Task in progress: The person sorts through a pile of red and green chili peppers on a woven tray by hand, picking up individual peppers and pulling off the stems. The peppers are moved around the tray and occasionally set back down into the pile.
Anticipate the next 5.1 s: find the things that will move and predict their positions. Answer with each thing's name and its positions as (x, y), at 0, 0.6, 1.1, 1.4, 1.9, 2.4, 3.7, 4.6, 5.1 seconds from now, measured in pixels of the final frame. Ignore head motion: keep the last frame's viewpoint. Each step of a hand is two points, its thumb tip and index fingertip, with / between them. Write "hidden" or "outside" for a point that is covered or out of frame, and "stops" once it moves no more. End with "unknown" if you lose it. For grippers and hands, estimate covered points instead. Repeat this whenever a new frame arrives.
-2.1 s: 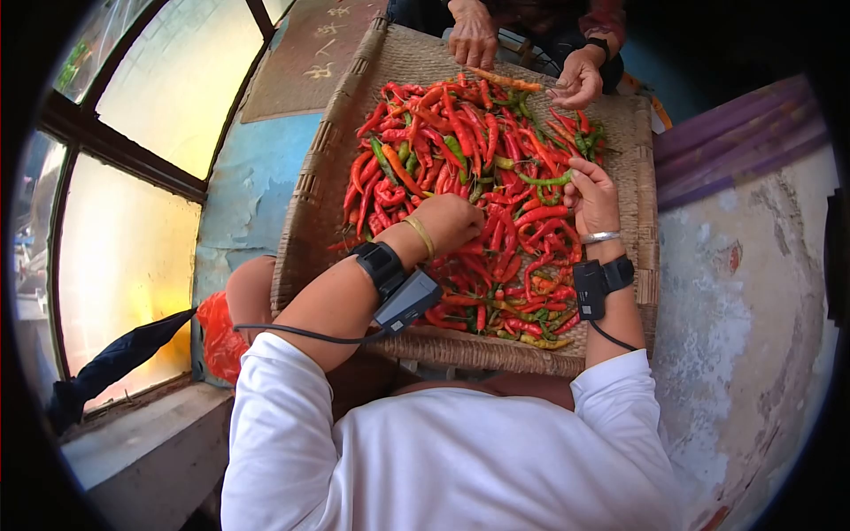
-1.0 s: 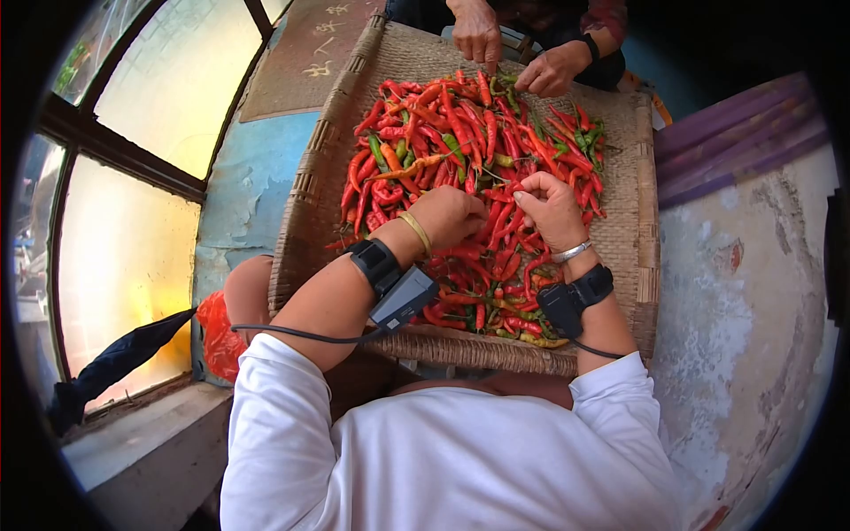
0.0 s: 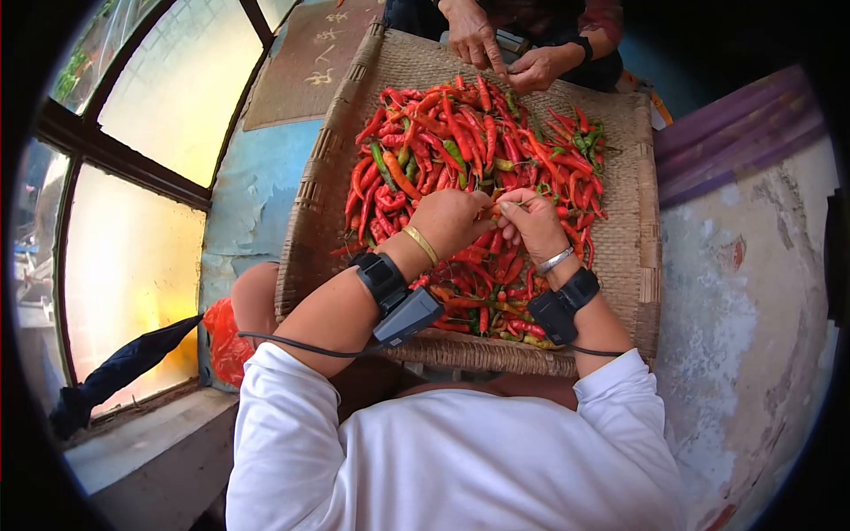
slim green chili pepper: (490, 226) (490, 230) (542, 194) hidden hidden hidden hidden hidden hidden
light green chili pepper: hidden hidden hidden hidden (466, 229) (493, 206) (518, 193) hidden hidden
yellow-green chili pepper: hidden hidden hidden hidden hidden hidden hidden (493, 200) (498, 217)
left hand: (489, 223)/(483, 212) (480, 239)/(483, 220) (454, 207)/(448, 201) (441, 210)/(440, 210) (451, 222)/(456, 214) (481, 204)/(486, 180) (497, 221)/(493, 218) (472, 227)/(474, 213) (483, 224)/(485, 214)
right hand: (502, 205)/(498, 204) (493, 230)/(491, 214) (543, 194)/(539, 193) (592, 172)/(585, 169) (493, 230)/(485, 218) (488, 228)/(486, 228) (544, 185)/(533, 181) (576, 178)/(567, 174) (500, 226)/(497, 210)

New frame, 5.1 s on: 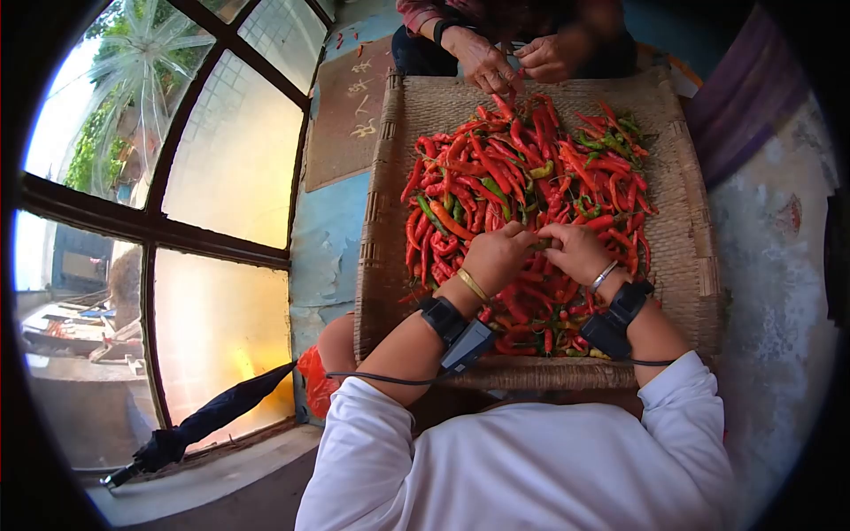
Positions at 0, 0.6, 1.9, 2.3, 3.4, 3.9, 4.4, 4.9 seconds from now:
yellow-green chili pepper: (542, 243) (535, 229) (616, 159) hidden hidden hidden hidden hidden
bright green chili pepper: hidden hidden hidden (531, 207) (555, 248) (557, 245) (547, 245) (576, 164)
left hand: (528, 252)/(528, 243) (517, 236)/(517, 224) (506, 241)/(508, 221) (541, 254)/(537, 230) (503, 240)/(510, 229) (511, 236)/(508, 236) (540, 237)/(540, 231) (540, 252)/(536, 260)
right hand: (545, 251)/(541, 235) (542, 241)/(550, 252) (643, 166)/(625, 152) (563, 215)/(554, 218) (559, 231)/(560, 237) (559, 229)/(559, 235) (545, 238)/(542, 236) (626, 162)/(612, 159)

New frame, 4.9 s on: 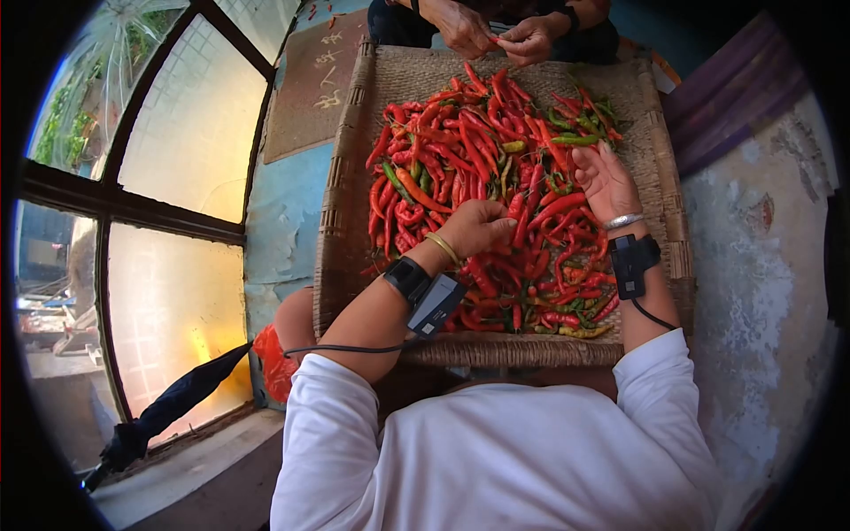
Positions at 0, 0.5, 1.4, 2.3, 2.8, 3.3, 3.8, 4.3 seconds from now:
red chili pepper: hidden hidden (515, 208) (516, 203) (560, 174) hidden hidden hidden
orange chili pepper: (418, 191) (418, 191) (418, 191) (418, 191) (414, 186) (411, 180) (451, 173) (515, 205)
left hand: (513, 224)/(508, 233) (514, 227)/(513, 232) (505, 250)/(490, 242) (494, 209)/(484, 201) (446, 210)/(437, 201) (426, 192)/(399, 171) (452, 188)/(432, 158) (500, 232)/(497, 207)
right hand: (605, 140)/(591, 137) (529, 201)/(526, 204) (528, 202)/(521, 197) (507, 213)/(512, 217) (586, 163)/(573, 171) (521, 201)/(514, 199) (509, 211)/(502, 205) (505, 208)/(505, 216)

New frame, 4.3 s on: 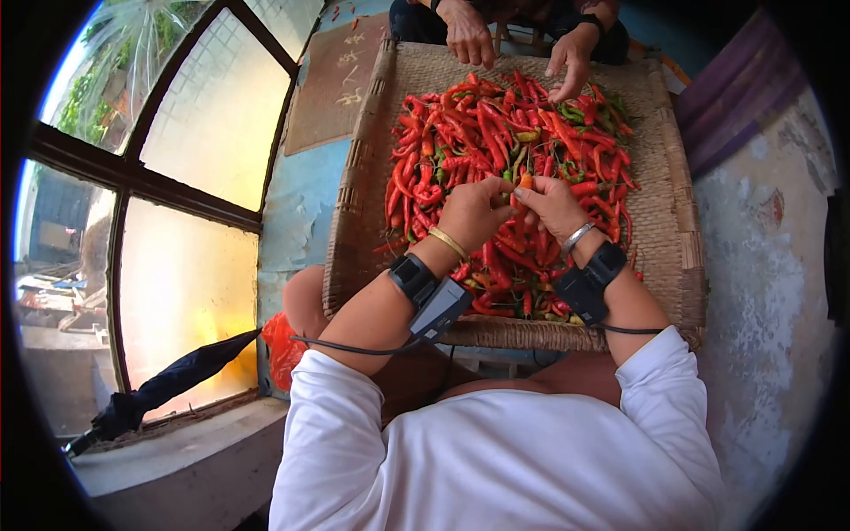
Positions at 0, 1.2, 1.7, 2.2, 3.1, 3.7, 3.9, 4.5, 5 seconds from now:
orange chili pepper: (526, 183) (589, 111) (589, 111) (589, 111) hidden hidden hidden hidden hidden
left hand: (512, 211)/(509, 187) (495, 223)/(493, 217) (493, 210)/(488, 201) (499, 200)/(495, 190) (501, 211)/(500, 203) (523, 219)/(522, 212) (516, 227)/(514, 222) (488, 191)/(484, 181) (489, 220)/(487, 213)
right hand: (517, 188)/(517, 198) (509, 215)/(505, 210) (528, 192)/(524, 177) (581, 145)/(574, 138) (549, 179)/(558, 196) (533, 180)/(535, 194) (522, 190)/(523, 197) (577, 159)/(568, 157) (524, 217)/(525, 221)

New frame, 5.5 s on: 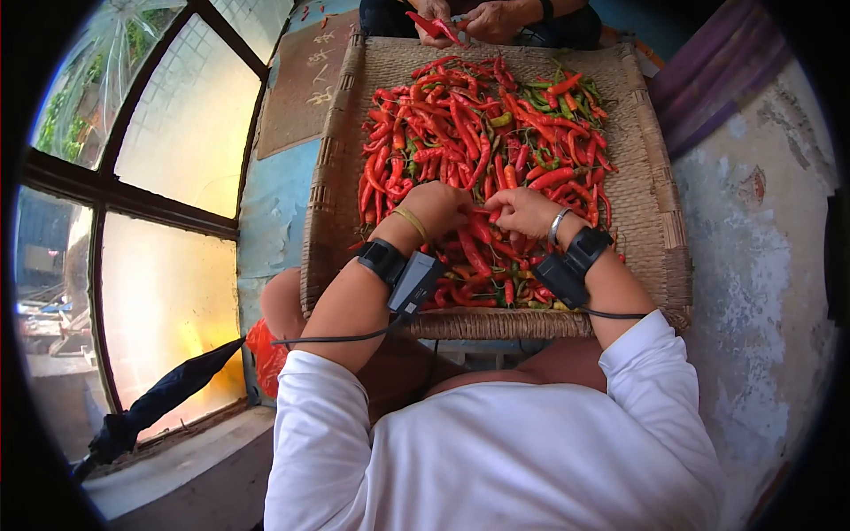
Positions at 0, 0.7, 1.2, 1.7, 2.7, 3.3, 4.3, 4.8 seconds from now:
slender red chili pepper: (479, 210) (489, 188) hidden hidden hidden hidden hidden hidden
red chili pepper: hidden hidden hidden hidden hidden hidden (477, 202) (508, 162)
left hand: (461, 223)/(464, 215) (459, 201)/(453, 196) (483, 222)/(472, 213) (478, 213)/(468, 208) (456, 183)/(453, 168) (441, 219)/(439, 207) (478, 176)/(468, 150) (490, 216)/(489, 212)
right hand: (500, 222)/(489, 210) (506, 185)/(497, 189) (523, 165)/(516, 163) (508, 209)/(518, 201) (562, 141)/(551, 138) (512, 182)/(504, 184) (475, 215)/(472, 218) (507, 171)/(506, 179)

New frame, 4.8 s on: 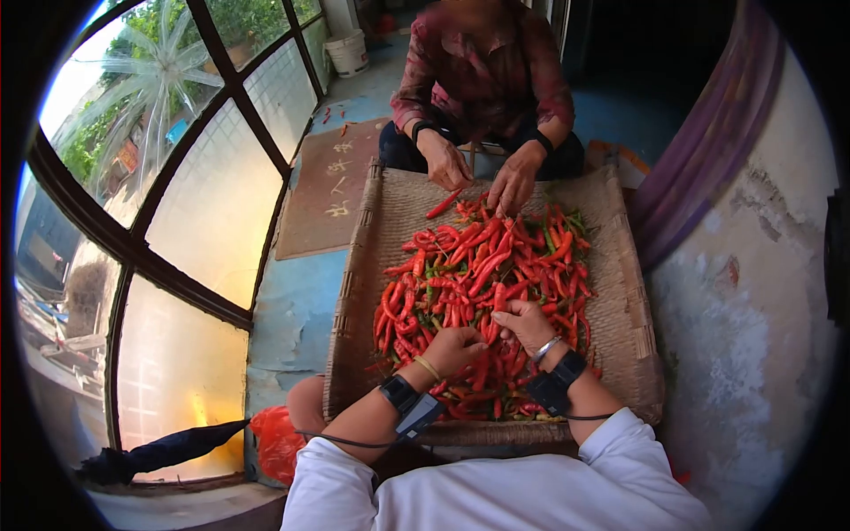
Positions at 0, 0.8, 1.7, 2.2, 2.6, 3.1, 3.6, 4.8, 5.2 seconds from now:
plump red chili pepper: hidden (480, 361) (487, 319) (502, 295) hidden hidden hidden hidden hidden
left hand: (482, 348)/(482, 344) (474, 353)/(467, 346) (486, 343)/(479, 327) (467, 334)/(462, 327) (486, 363)/(488, 350) (477, 389)/(488, 375) (456, 353)/(455, 344) (454, 324)/(447, 320) (484, 352)/(478, 328)
right hand: (496, 313)/(496, 319) (483, 346)/(478, 334) (493, 313)/(492, 319) (534, 283)/(525, 278) (510, 310)/(507, 303) (526, 314)/(532, 298) (487, 329)/(498, 332) (510, 340)/(512, 319) (499, 341)/(496, 319)

